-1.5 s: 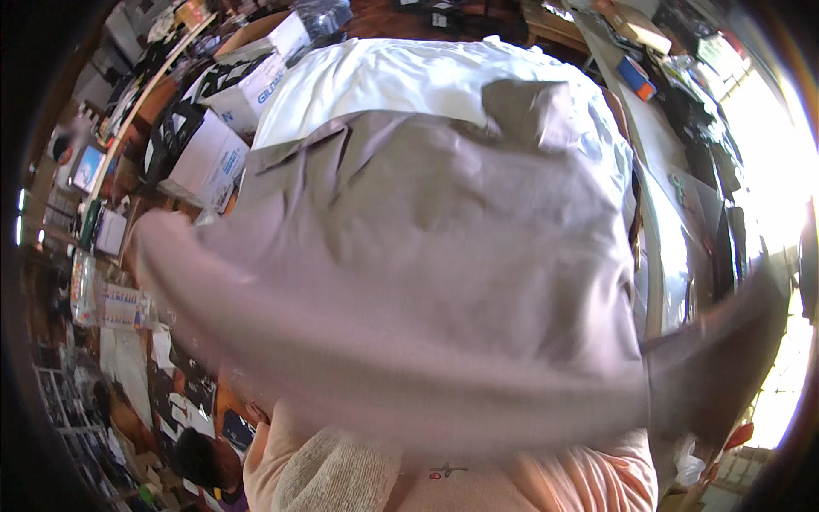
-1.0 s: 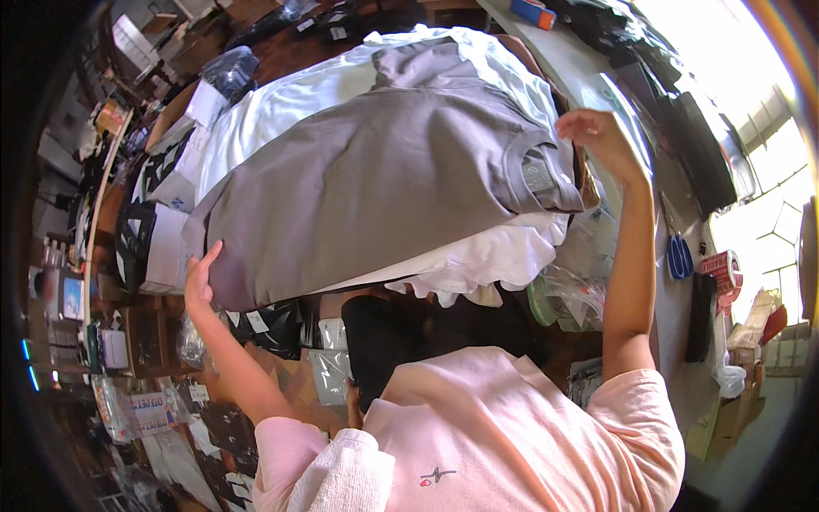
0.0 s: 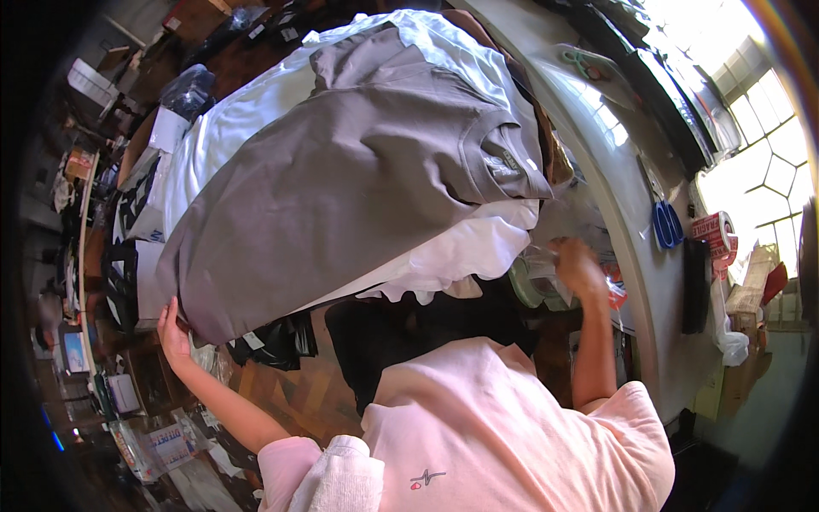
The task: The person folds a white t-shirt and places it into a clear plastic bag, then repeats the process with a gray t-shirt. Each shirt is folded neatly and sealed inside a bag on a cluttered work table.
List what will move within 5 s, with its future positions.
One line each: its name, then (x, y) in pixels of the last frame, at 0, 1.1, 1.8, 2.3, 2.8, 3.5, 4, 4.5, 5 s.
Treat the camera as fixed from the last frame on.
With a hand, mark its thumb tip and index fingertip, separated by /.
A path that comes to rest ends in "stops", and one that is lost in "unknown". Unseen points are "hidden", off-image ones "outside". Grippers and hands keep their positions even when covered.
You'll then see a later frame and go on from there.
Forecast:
gray t-shirt: (352, 186) (202, 165) (298, 103) (222, 61) (303, 167) (317, 160) (327, 167) (310, 174) (307, 181)
left hand: (173, 299)/(175, 295) (61, 316)/(66, 298) (53, 190)/(64, 186) (98, 249)/(101, 241) (172, 309)/(174, 310) (368, 86)/(349, 93) (344, 167)/(343, 170) (365, 157)/(323, 146) (368, 146)/(323, 139)
right hand: (560, 252)/(554, 243) outside unknown

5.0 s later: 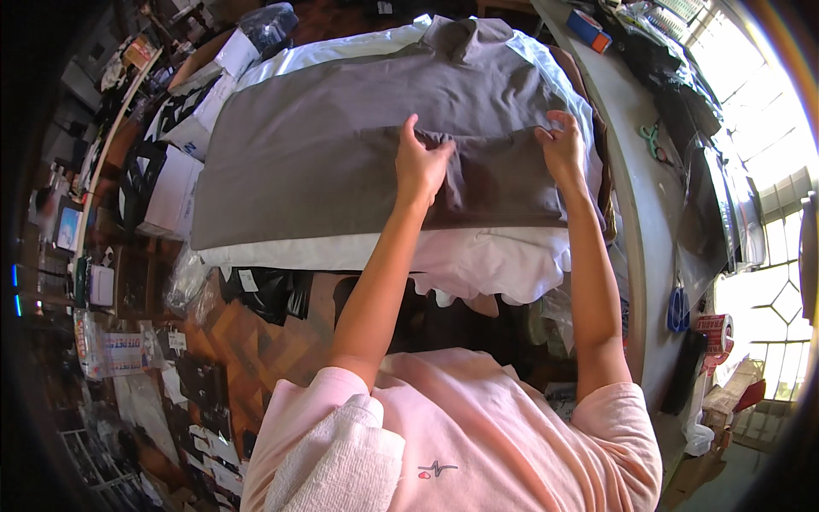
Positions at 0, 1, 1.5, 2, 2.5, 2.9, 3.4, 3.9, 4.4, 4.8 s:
gray t-shirt: (377, 151) (370, 149) (365, 149) (378, 147) (375, 157) (363, 176) (384, 180) (376, 182) (385, 170) (383, 174)
left hand: (450, 142)/(408, 119) (436, 154)/(414, 117) (269, 105)/(270, 85) (222, 104)/(223, 105) (173, 172)/(178, 155) (186, 231)/(187, 211) (398, 138)/(384, 129) (444, 177)/(416, 149) (452, 218)/(448, 196) (459, 137)/(445, 138)
right hand: (537, 129)/(555, 116) (547, 131)/(563, 115) (505, 61)/(525, 51) (496, 62)/(525, 58) (581, 96)/(583, 84) (577, 191)/(579, 176) (550, 159)/(562, 175) (567, 197)/(569, 193) (566, 196)/(566, 194) (563, 143)/(570, 142)

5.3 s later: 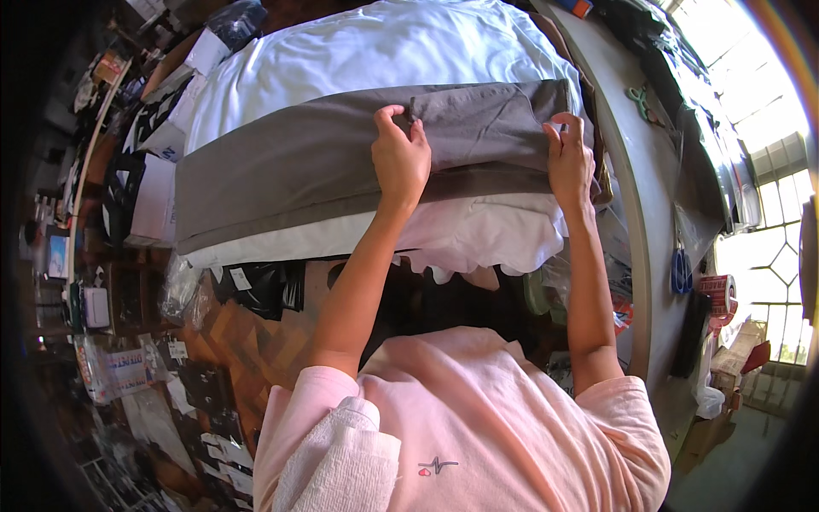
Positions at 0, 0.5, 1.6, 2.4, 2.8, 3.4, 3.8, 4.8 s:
gray t-shirt: (365, 154) (362, 152) (366, 146) (359, 148) (362, 149) (367, 150) (370, 152) (322, 164)
left hand: (421, 120)/(400, 115) (410, 115)/(395, 111) (449, 127)/(420, 107) (429, 126)/(421, 140) (438, 143)/(416, 153) (452, 132)/(445, 99) (338, 121)/(326, 97) (188, 210)/(174, 205)
right hand: (553, 126)/(564, 117) (566, 123)/(566, 100) (526, 128)/(540, 135) (542, 133)/(547, 133) (544, 140)/(556, 152) (492, 97)/(501, 67) (525, 103)/(537, 82) (395, 141)/(400, 104)

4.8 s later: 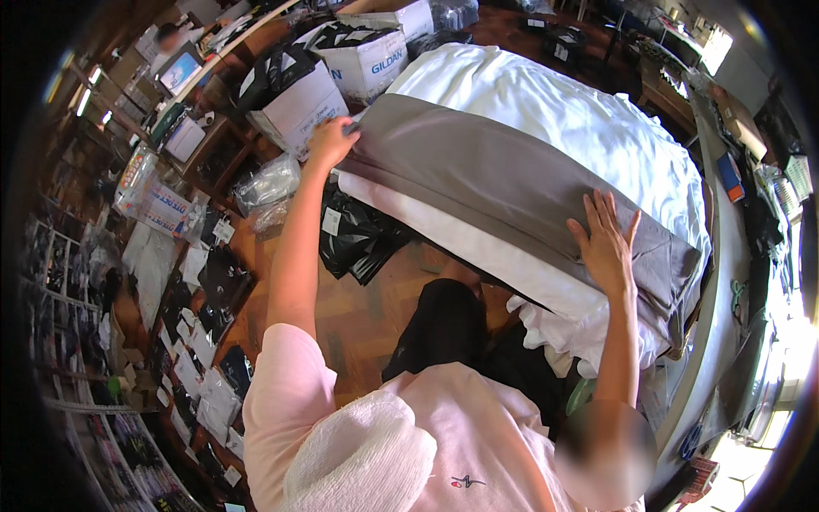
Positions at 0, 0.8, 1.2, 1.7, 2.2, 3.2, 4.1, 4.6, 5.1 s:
gray t-shirt: (512, 192) (524, 193) (511, 193) (510, 196) (570, 220) (581, 229) (641, 253) (628, 257) (621, 254)
left hand: (360, 133)/(348, 119) (490, 130)/(499, 112) (374, 106)/(367, 114) (351, 144)/(341, 152) (501, 156)/(499, 151) (472, 152)/(464, 131) (664, 207)/(659, 196) (600, 202)/(594, 168) (613, 187)/(594, 184)
right hand: (581, 219)/(597, 194) (570, 203)/(593, 178) unknown

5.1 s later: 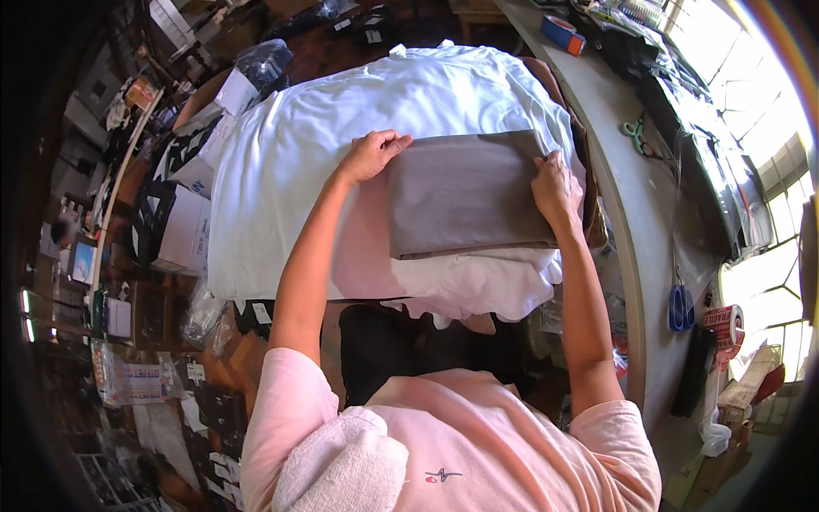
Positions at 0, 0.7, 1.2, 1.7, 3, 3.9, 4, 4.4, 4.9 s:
gray t-shirt: (467, 192) (462, 141) (449, 161) (454, 178) (457, 172) (452, 177) (455, 178) (433, 182) (440, 182)
clear plastic bag: hidden hidden hidden hidden (702, 177) (686, 197) (686, 199) (485, 67) (304, 182)
left hand: (413, 143)/(400, 151) (378, 111)/(358, 103) (373, 212)/(381, 209) (409, 175)/(411, 157) (409, 217)/(374, 191) (385, 213)/(369, 194) (386, 212)/(372, 194) (371, 215)/(348, 202) (310, 217)/(285, 195)
right hand: (539, 162)/(550, 166) (538, 96)/(535, 78) (534, 212)/(531, 199) (533, 150)/(526, 126) (694, 189)/(719, 210) (702, 245)/(713, 265) (706, 234)/(712, 241) (456, 162)/(447, 139) (364, 262)/(352, 231)

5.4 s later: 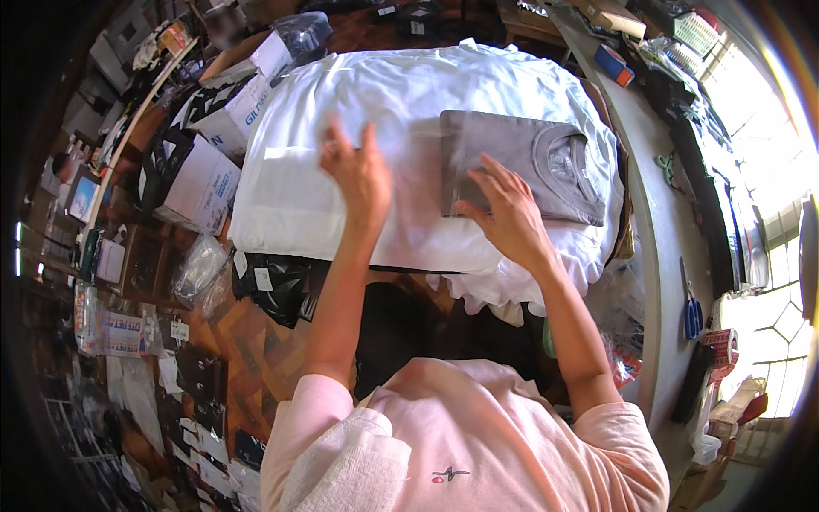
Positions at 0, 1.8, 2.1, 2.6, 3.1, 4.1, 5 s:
gray t-shirt: (522, 166) (533, 199) (534, 199) (529, 195) (508, 176) (512, 158) (503, 179)
clear plastic bag: (371, 173) (381, 164) (381, 161) (355, 160) (342, 163) (352, 147) (368, 150)
left hand: (376, 149)/(371, 125) (423, 186)/(418, 148) (429, 166)/(429, 141) (426, 153)/(421, 142) (419, 151)/(416, 149) (434, 144)/(439, 132) (460, 119)/(459, 112)
right hand: (469, 202)/(483, 168) (577, 245)/(580, 235) (609, 223)/(605, 225) (542, 169)/(579, 172) (521, 202)/(529, 171) (542, 195)/(542, 158) (515, 192)/(505, 161)

